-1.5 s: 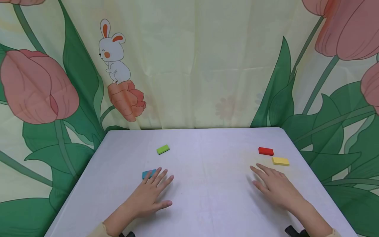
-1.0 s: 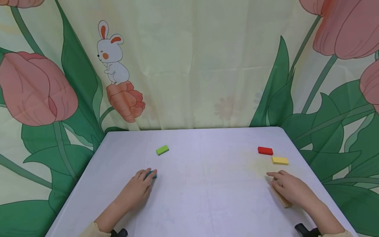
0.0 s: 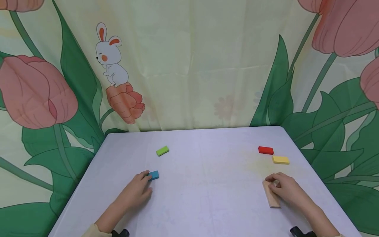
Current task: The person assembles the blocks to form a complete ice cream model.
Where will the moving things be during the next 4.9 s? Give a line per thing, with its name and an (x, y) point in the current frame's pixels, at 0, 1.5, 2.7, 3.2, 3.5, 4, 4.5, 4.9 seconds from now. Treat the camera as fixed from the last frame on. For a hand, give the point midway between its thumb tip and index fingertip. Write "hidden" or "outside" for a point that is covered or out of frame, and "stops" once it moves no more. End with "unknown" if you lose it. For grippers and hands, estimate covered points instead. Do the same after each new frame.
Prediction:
blue block: (152, 176) (179, 171) (198, 174) (201, 175) (200, 175) (201, 175) (203, 177) (203, 178)
long natural wooden block: (271, 194) (222, 196) (208, 196) stops
left hand: (153, 183) (180, 182) (202, 185) (205, 186) (198, 174) (198, 174) (200, 176) (201, 178)
right hand: (270, 184) (225, 187) (210, 187) (209, 184) (213, 172) (215, 170) (217, 172) (217, 175)

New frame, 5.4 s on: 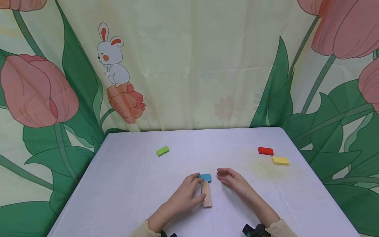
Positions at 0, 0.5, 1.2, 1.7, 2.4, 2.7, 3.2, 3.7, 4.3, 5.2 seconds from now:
yellow block: (281, 161) (281, 161) (280, 161) (278, 161) (272, 162) (269, 163) (262, 163) (255, 164) (247, 165) (230, 165)
left hand: (207, 189) (210, 198) stops
right hand: (222, 174) (245, 168) (285, 163) (284, 166) (278, 167) (275, 167) (268, 167) (261, 167) (253, 167) (236, 167)

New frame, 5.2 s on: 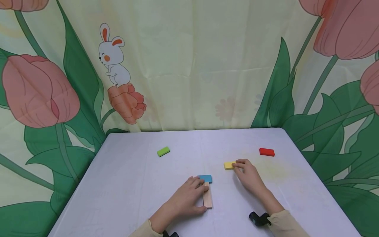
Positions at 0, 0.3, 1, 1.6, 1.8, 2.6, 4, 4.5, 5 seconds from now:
yellow block: (231, 166) (227, 166) (218, 167) (210, 168) (207, 168) (204, 169) stops
left hand: (210, 199) (210, 200) (211, 200) (211, 200) (211, 200) (201, 166) (200, 170) (212, 195) (213, 195)
right hand: (237, 167) (233, 168) (223, 168) (215, 170) (213, 171) (217, 164) (215, 170) stops

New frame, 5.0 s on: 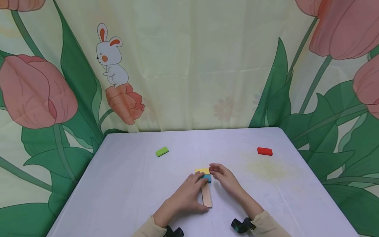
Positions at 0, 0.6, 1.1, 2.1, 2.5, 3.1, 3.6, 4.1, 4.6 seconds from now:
red block: (265, 151) (265, 151) (263, 151) (261, 152) (255, 153) (247, 155) (238, 156) (229, 157) (218, 160)
right hand: (214, 170) (239, 158) (262, 152) (270, 156) (265, 156) (256, 158) (247, 159) (238, 161) (226, 163)

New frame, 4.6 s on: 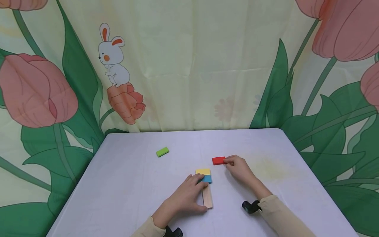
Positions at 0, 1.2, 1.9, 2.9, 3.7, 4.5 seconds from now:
red block: (219, 161) (204, 162) (203, 162) (203, 165) stops
left hand: (211, 198) (211, 197) (202, 162) (199, 161) (197, 165) (187, 162)
right hand: (228, 164) (212, 165) (215, 158) (215, 162) (209, 171) (207, 192)

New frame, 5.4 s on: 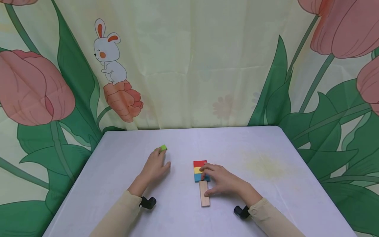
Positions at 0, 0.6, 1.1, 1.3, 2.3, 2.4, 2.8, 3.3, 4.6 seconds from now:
green block: (161, 149) (163, 149) (169, 148) (172, 148) (190, 151) (192, 151) (197, 153) (198, 153) (199, 156)
left hand: (169, 157) (168, 158) (173, 159) (176, 160) (195, 160) (196, 161) (201, 162) (196, 156) (188, 154)
right hand: (204, 190) (204, 190) (204, 189) (204, 189) (204, 189) (204, 189) (204, 189) (202, 174) (213, 157)

